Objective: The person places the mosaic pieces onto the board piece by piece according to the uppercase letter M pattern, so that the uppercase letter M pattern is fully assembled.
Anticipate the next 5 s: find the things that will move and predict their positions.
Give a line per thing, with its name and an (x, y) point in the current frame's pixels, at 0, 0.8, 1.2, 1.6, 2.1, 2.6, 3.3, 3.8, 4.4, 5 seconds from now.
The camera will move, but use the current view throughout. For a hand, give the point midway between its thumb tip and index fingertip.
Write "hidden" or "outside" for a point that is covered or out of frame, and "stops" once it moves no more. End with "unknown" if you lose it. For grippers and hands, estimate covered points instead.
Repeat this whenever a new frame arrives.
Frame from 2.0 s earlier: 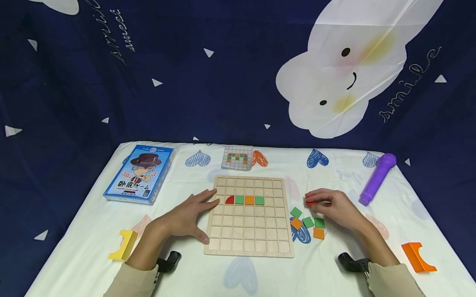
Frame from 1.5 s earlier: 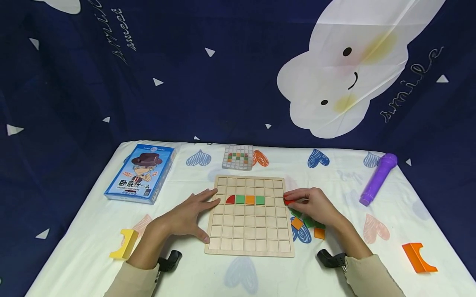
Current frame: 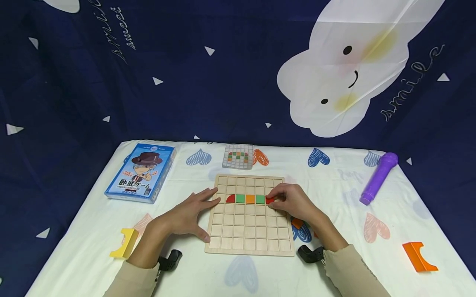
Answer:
right hand: (264, 204) (263, 205) (267, 201) (281, 202) (293, 209) (291, 214) (292, 215) (292, 215) (294, 217) (289, 208)

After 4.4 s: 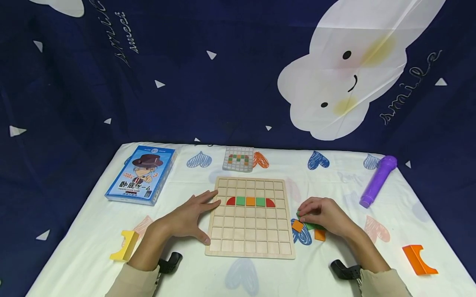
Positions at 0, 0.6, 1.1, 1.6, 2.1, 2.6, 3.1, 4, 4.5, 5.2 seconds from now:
green square tile: (300, 214) (295, 207) (277, 205) (258, 208) (243, 211) (235, 212) (232, 212) stops
right hand: (295, 220) (289, 211) (271, 208) (252, 211) (236, 214) (228, 214) (225, 215) (223, 215) (223, 215) (235, 214)

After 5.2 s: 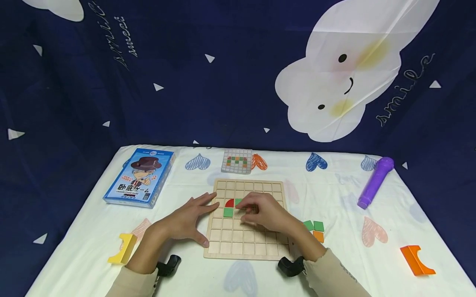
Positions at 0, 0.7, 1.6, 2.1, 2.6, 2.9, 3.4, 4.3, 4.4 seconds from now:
orange square tile: (296, 227) (296, 227) (296, 227) (297, 228) (297, 228) (297, 228) (296, 217) (266, 217) (261, 216)
right hand: (233, 216) (279, 214) (291, 229) (290, 232) (290, 231) (290, 232) (291, 221) (263, 220) (257, 221)

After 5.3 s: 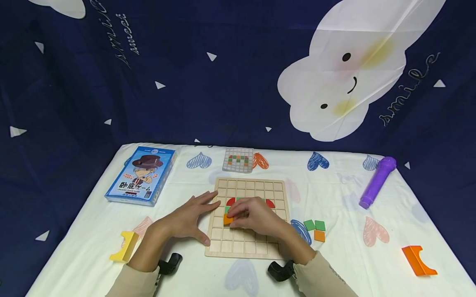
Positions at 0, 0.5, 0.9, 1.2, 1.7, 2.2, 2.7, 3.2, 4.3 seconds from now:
right hand: (223, 224) (222, 227) (223, 227) (223, 227) (223, 228) (225, 225) (251, 222) (287, 214) (304, 228)

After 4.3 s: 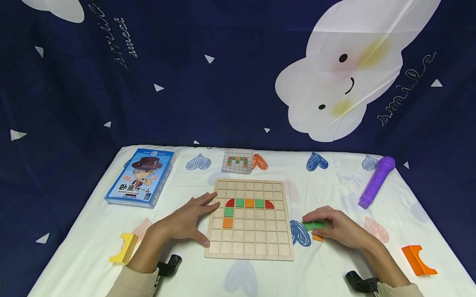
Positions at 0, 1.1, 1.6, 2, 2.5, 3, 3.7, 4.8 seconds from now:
green square tile: (309, 226) (311, 224) (310, 216) (296, 216) (279, 214) (261, 212) (252, 214) (250, 213)
right hand: (303, 228) (303, 226) (304, 218) (291, 218) (274, 218) (255, 216) (245, 217) (243, 218)

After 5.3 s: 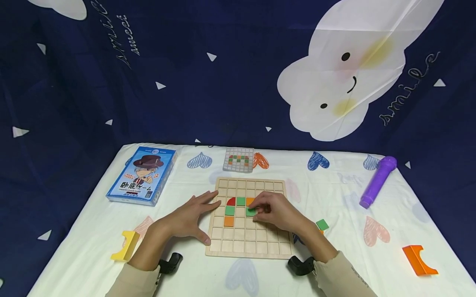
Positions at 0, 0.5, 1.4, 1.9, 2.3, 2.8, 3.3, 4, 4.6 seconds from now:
green square tile: (322, 224) (322, 224) (322, 224) (322, 225) (320, 225) (318, 225) (318, 220) (298, 211) (278, 213)
right hand: (246, 216) (268, 216) (318, 221) (316, 226) (314, 227) (314, 230) (314, 225) (295, 215) (273, 215)

